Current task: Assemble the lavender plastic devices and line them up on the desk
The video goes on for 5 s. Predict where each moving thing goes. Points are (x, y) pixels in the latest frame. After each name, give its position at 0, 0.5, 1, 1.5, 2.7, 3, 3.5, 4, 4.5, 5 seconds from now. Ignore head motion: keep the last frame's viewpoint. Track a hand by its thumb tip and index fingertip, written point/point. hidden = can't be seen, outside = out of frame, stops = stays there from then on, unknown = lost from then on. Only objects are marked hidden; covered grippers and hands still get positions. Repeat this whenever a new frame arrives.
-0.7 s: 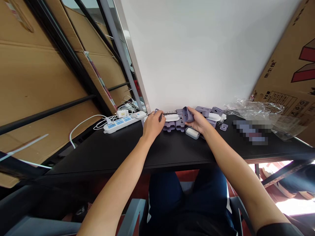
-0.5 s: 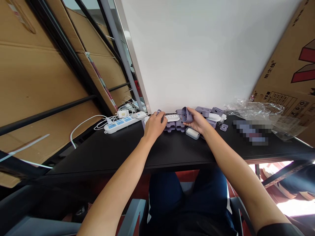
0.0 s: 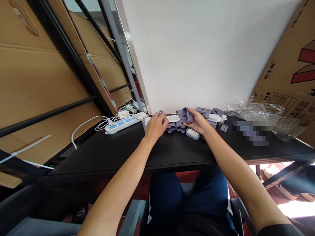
lavender device with white brush: (146, 122) (146, 122) (146, 122) (146, 122) (150, 128) (148, 130) (149, 130) (150, 118) (155, 118) (158, 120)
left hand: (165, 119)/(166, 116) (165, 119)/(166, 116) (165, 119)/(167, 116) (166, 120)/(167, 117) (151, 118)/(150, 118) (144, 115)/(141, 122) (151, 137)/(152, 123) (155, 125)/(149, 112) (159, 126)/(156, 113) (161, 127)/(159, 113)
right hand: (187, 109)/(185, 111) (187, 109)/(185, 111) (186, 109)/(185, 110) (181, 112)/(181, 111) (187, 109)/(188, 108) stops

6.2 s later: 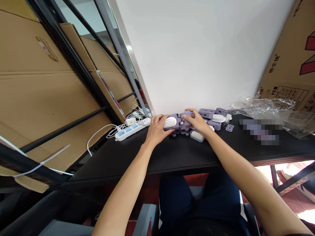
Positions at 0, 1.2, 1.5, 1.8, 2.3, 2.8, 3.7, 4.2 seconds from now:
short lavender end cap: (187, 117) (185, 118) (184, 118) (183, 118) (159, 115) (156, 125) stops
lavender device with white brush: (170, 123) (173, 123) (173, 123) (173, 123) (151, 121) (147, 128) (146, 134) (146, 134)
left hand: (173, 130)/(170, 116) (175, 129)/(171, 115) (176, 128)/(173, 115) (176, 129)/(174, 116) (159, 124)/(149, 117) (153, 131)/(144, 124) (175, 131)/(177, 121) (170, 125)/(174, 120)
right hand: (182, 116)/(184, 111) (181, 120)/(184, 111) (180, 119)/(184, 108) (181, 116)/(183, 108) (186, 113)/(184, 115) (186, 113)/(185, 111) (188, 112)/(186, 115) (186, 116)/(184, 117)

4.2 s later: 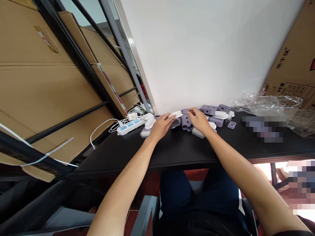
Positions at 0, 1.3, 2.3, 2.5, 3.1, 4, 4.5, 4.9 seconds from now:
lavender slotted device body: (175, 122) (172, 121) (181, 106) (177, 112) (173, 116) (167, 113) stops
white oval brush: (176, 115) (175, 135) stops
white roller head: (198, 132) (198, 132) (198, 132) (198, 132) (198, 132) (198, 132) (195, 133) (191, 132)
left hand: (172, 121)/(176, 115) (165, 114)/(166, 109) (169, 116)/(167, 108) (170, 116)/(176, 117) (172, 119)/(166, 106) (173, 119)/(161, 103) stops
right hand: (188, 112)/(186, 113) (176, 127)/(175, 115) (183, 111)/(191, 100) (177, 122)/(185, 103) (177, 121)/(180, 106) (191, 129)/(192, 129) (192, 130)/(194, 130) (187, 134)/(187, 126)

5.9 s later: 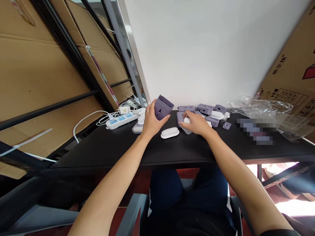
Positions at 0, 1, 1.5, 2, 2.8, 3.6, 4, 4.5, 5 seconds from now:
lavender slotted device body: (163, 108) (171, 114) (173, 116) (173, 116) (173, 114) (174, 114) (172, 115) (167, 111) (163, 110)
white roller head: (187, 121) (186, 113) (185, 114) (184, 116) (185, 113) (185, 113) (183, 115) (177, 109) (171, 106)
left hand: (168, 116)/(157, 98) (170, 121)/(171, 104) (171, 122)/(174, 107) (172, 123)/(175, 108) (168, 120)/(176, 110) (168, 120)/(176, 112) (168, 120)/(174, 112) (165, 118)/(167, 104) (164, 117)/(161, 102)
right hand: (180, 123)/(184, 119) (187, 107)/(190, 106) (185, 109)/(188, 108) (183, 112)/(185, 109) (184, 111)/(180, 109) (182, 115)/(178, 111) (181, 116)/(178, 112) (183, 110)/(180, 113) (181, 128)/(189, 128)

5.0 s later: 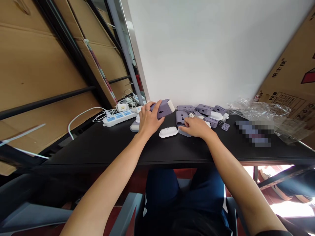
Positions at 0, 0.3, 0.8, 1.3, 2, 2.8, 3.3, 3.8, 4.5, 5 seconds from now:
lavender slotted device body: (162, 109) (162, 110) (170, 114) (169, 114) (168, 113) (169, 114) (169, 114) (150, 107) (161, 110) (169, 113)
white oval brush: (168, 132) (168, 132) (168, 132) (168, 132) (168, 132) (168, 132) (168, 132) (167, 133) (177, 117) (180, 113)
white roller head: (171, 106) (171, 106) (180, 114) (179, 111) (178, 109) (178, 110) (179, 110) (170, 105) (155, 99) (164, 101)
clear plastic cover: (185, 132) (184, 129) (189, 107) (184, 108) (183, 108) (180, 110) (181, 110) (170, 106) (155, 99) (163, 101)
left hand: (163, 116)/(161, 101) (163, 116)/(161, 101) (167, 120)/(170, 107) (169, 120)/(169, 104) (170, 120)/(167, 103) (171, 122)/(169, 104) (171, 122)/(169, 104) (145, 101)/(156, 107) (164, 112)/(159, 107) (171, 118)/(169, 108)
right hand: (179, 128)/(188, 128) (180, 127)/(182, 121) (194, 103)/(201, 109) (185, 110)/(190, 102) (181, 114)/(183, 103) (180, 116)/(181, 105) (178, 116)/(179, 105) (168, 136)/(164, 129) (174, 122)/(177, 117) (177, 117)/(181, 113)

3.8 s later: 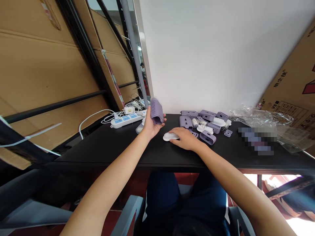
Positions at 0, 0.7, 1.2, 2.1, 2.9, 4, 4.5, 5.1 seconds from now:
lavender slotted device body: (157, 111) (166, 114) (174, 117) (170, 118) (173, 121) (174, 125) (174, 124) (163, 117)
white oval brush: (171, 136) (181, 122) (184, 118) (179, 120) (176, 123) (179, 127) (179, 126) (162, 111)
white roller head: (175, 110) (162, 104) (170, 106) (166, 107) (177, 109) (183, 114) hidden hidden
clear plastic cover: (175, 110) (162, 104) (169, 106) (166, 106) (177, 108) (183, 113) hidden hidden
left hand: (152, 105)/(162, 111) (169, 116)/(164, 111) (176, 122)/(174, 112) (172, 116)/(173, 115) (174, 117)/(176, 117) (179, 124)/(180, 121) (177, 121)/(179, 120) (157, 110)/(167, 114)
right hand: (172, 139)/(169, 133) (178, 126)/(181, 121) (181, 122)/(185, 118) (178, 126)/(178, 117) (176, 131)/(176, 117) (174, 137)/(178, 112) (175, 132)/(180, 112) (194, 117)/(193, 124)

